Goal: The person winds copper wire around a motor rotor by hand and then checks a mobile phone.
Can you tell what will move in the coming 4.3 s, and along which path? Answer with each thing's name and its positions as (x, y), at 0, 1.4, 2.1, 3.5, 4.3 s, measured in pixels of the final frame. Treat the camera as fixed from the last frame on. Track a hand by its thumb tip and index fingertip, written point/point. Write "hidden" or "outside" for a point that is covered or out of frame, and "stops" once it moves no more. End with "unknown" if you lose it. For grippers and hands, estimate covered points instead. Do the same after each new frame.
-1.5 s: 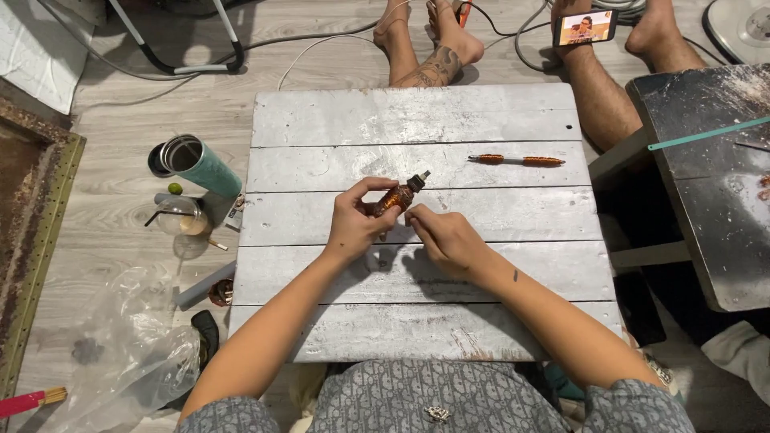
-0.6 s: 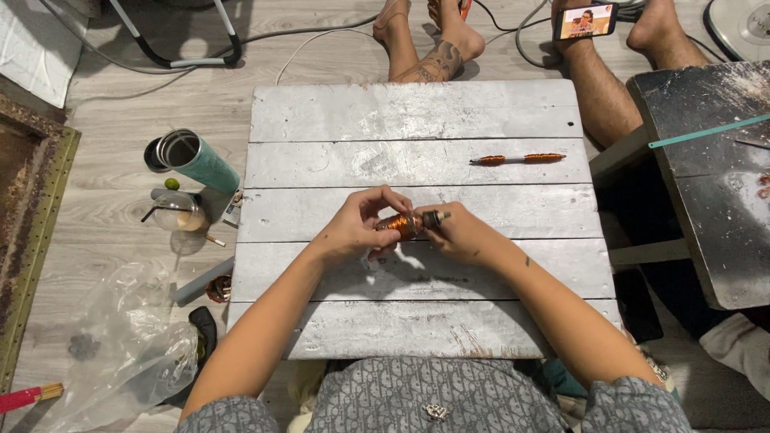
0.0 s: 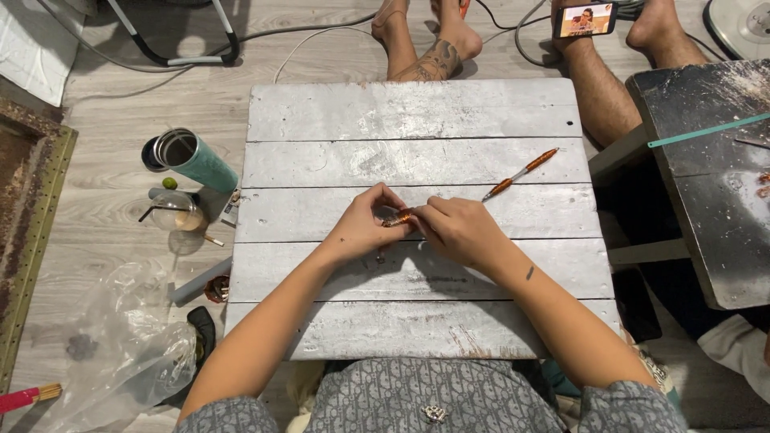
motor rotor with copper windings: (401, 218) (408, 238) (399, 213) (339, 162) (305, 148)
orange and silver pen: (520, 174) (520, 174) (520, 174) (492, 218) (436, 200)
left hand: (409, 230)/(399, 208) (420, 257)/(415, 228) (413, 225)/(405, 193) (340, 154)/(345, 154) (300, 140)/(309, 138)
right hand: (417, 217)/(419, 217) (427, 219)/(432, 222) (415, 223)/(408, 213) (415, 212)/(409, 204) (434, 205)/(432, 199)

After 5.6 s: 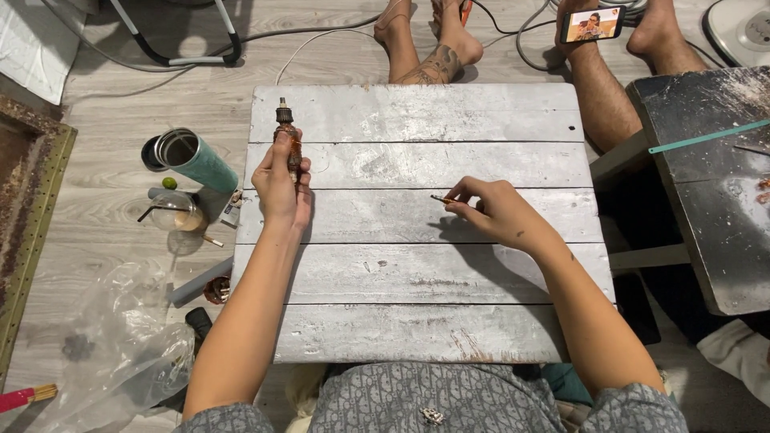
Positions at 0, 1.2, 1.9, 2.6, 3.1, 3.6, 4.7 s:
motor rotor with copper windings: (289, 144) (256, 142) (320, 154) (390, 195) (371, 190) (398, 233) (391, 197)
orange and silver pen: (463, 203) (497, 188) (523, 191) (513, 202) stops
left hand: (286, 133)/(294, 132) (244, 129)/(257, 129) (326, 149)/(324, 139) (400, 198)/(397, 178) (377, 191)/(369, 176) (398, 241)/(399, 224) (400, 198)/(397, 190)
right hand: (452, 205)/(451, 198) (479, 190)/(481, 184) (487, 179)/(484, 146) (414, 226)/(408, 227) (408, 222)/(400, 242) (421, 216)/(421, 231) (413, 227)/(406, 212)

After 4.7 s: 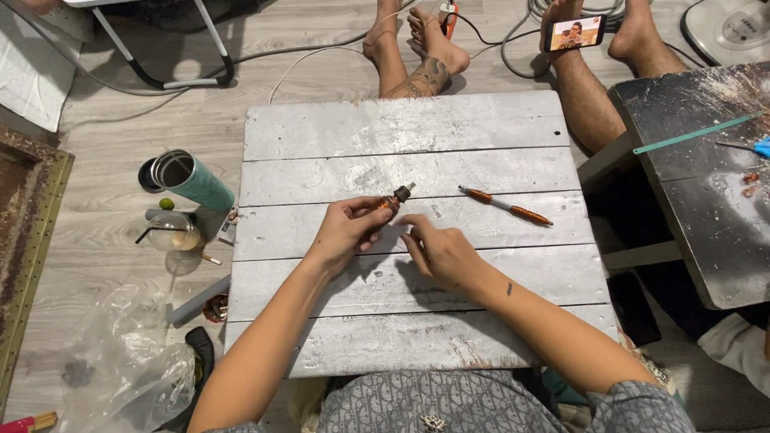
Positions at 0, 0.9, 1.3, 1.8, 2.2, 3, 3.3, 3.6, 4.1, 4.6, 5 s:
motor rotor with copper windings: (384, 209) (401, 259) (393, 231) (387, 213) (389, 228) (381, 218) (376, 213) (374, 210) (385, 216) (378, 208) (381, 216)
left hand: (393, 210)/(390, 202) (405, 269)/(413, 248) (407, 242)/(404, 220) (393, 218)/(389, 198) (397, 240)/(396, 211) (395, 230)/(391, 204) (393, 220)/(383, 194) (388, 223)/(380, 193) (400, 224)/(391, 198) (386, 215)/(379, 194) (387, 227)/(387, 208)
right hand: (407, 237)/(400, 224) (417, 231)/(415, 237) (410, 237)/(412, 234) (406, 233)/(399, 224) (433, 208)/(425, 205) (413, 240)/(423, 249) (431, 220)/(423, 223) (437, 222)/(423, 217) (405, 252)/(390, 242) (408, 237)/(391, 235) (411, 237)/(401, 249)

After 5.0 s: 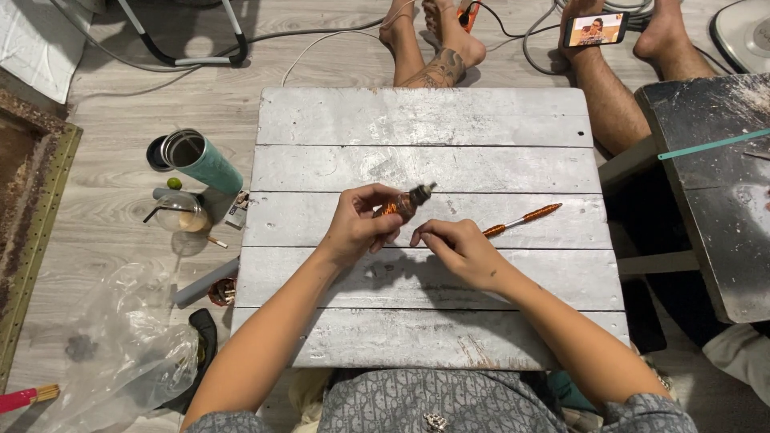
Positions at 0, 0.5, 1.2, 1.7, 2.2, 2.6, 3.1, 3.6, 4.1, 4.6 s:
motor rotor with copper windings: (397, 209) (419, 254) (410, 229) (406, 206) (411, 237) (412, 253) (407, 222) (393, 200) (388, 191) (349, 176)
orange and silver pen: (519, 221) (519, 221) (519, 221) (519, 221) (519, 221) (519, 221) (519, 221) (519, 221) (519, 221) (535, 246)
left hand: (403, 221)/(403, 201) (427, 275)/(428, 243) (422, 234)/(420, 215) (415, 211)/(408, 197) (413, 254)/(420, 229) (427, 270)/(418, 231) (417, 240)/(410, 217) (408, 208)/(399, 181) (401, 195)/(396, 178) (346, 161)/(356, 158)
right hand: (427, 233)/(416, 244) (441, 224)/(435, 225) (428, 236)/(425, 230) (426, 232)/(419, 229) (436, 239)/(428, 239) (425, 238)/(426, 240) (424, 224)/(425, 224) (421, 221)/(418, 217) (426, 222)/(420, 214) (430, 214)/(424, 206)

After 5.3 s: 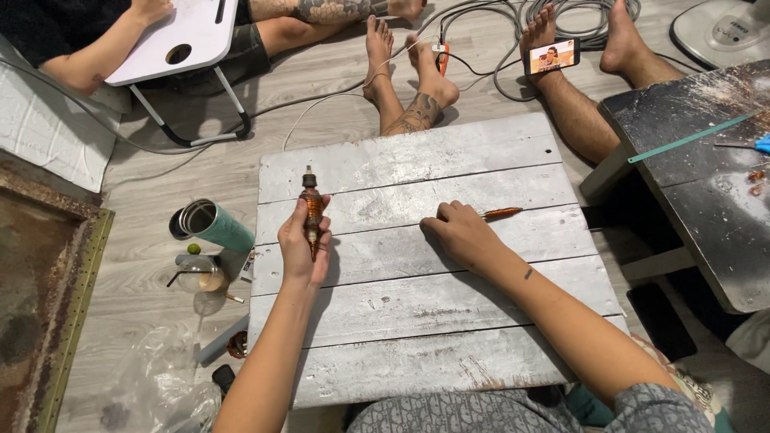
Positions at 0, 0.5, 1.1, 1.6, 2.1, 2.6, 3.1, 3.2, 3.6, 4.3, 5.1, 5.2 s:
motor rotor with copper windings: (312, 213) (374, 234) (382, 253) (398, 276) (386, 241) (392, 257) (396, 284) (396, 290) (395, 284) (380, 234) (365, 242) (375, 241)
orange and silver pen: (484, 215) (464, 218) (464, 218) (464, 218) (464, 218) (464, 218) (464, 218) (464, 218) (464, 218) (464, 218) (480, 233) (476, 229)
left hand: (304, 199)/(318, 196) (389, 240)/(379, 217) (392, 263)/(398, 237) (408, 286)/(399, 260) (391, 246)/(385, 229) (400, 270)/(396, 245) (400, 297)/(402, 274) (402, 303)/(406, 278) (400, 298)/(401, 269) (390, 240)/(381, 221) (364, 239)/(371, 235) (376, 244)/(380, 236)
right hand: (436, 226)/(424, 224) (400, 268)/(396, 242) (401, 253)/(406, 270) (412, 259)/(405, 260) (401, 256)/(388, 242) (402, 258)/(410, 259) (409, 265)/(408, 266) (407, 270)/(407, 269) (405, 264)/(415, 262) (403, 254)/(389, 240) (416, 234)/(403, 235) (416, 242)/(407, 238)

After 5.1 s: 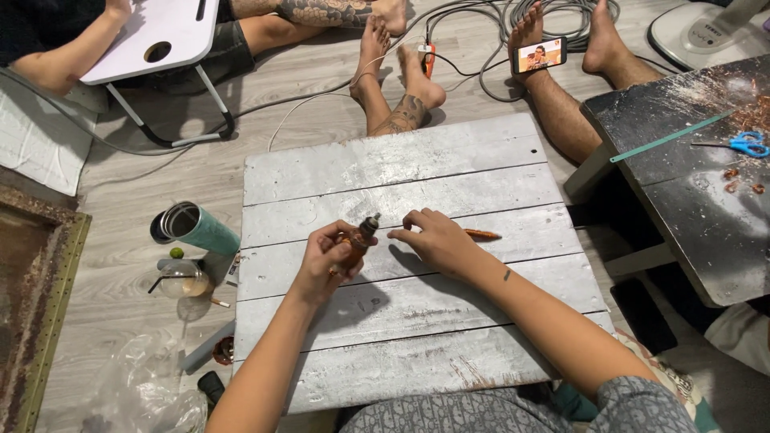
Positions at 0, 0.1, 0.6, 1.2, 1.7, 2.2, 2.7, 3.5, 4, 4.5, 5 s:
motor rotor with copper windings: (355, 244) (364, 243) (375, 247) (383, 278) (384, 276) (379, 268) (367, 242) (308, 217) (261, 211) (263, 211) (303, 219)
orange and silver pen: (469, 233) (465, 229) (458, 229) (458, 229) (458, 229) (458, 229) (458, 229) (485, 250) (482, 216) (489, 214) (496, 212)
left hand: (353, 242)/(360, 237) (365, 246)/(369, 237) (386, 255)/(375, 235) (392, 295)/(392, 270) (393, 292)/(387, 267) (389, 280)/(386, 253) (378, 248)/(369, 224) (300, 206)/(314, 197) (242, 203)/(258, 190) (247, 200)/(261, 190) (297, 207)/(310, 199)
right hand: (406, 235)/(392, 236) (406, 243)/(397, 239) (388, 255)/(399, 275) (392, 256)/(395, 267) (393, 260)/(399, 266) (392, 267)/(403, 270) (392, 260)/(385, 250) (405, 248)/(399, 242) (439, 217)/(444, 219) (458, 191)/(458, 202) (460, 208)/(447, 193)

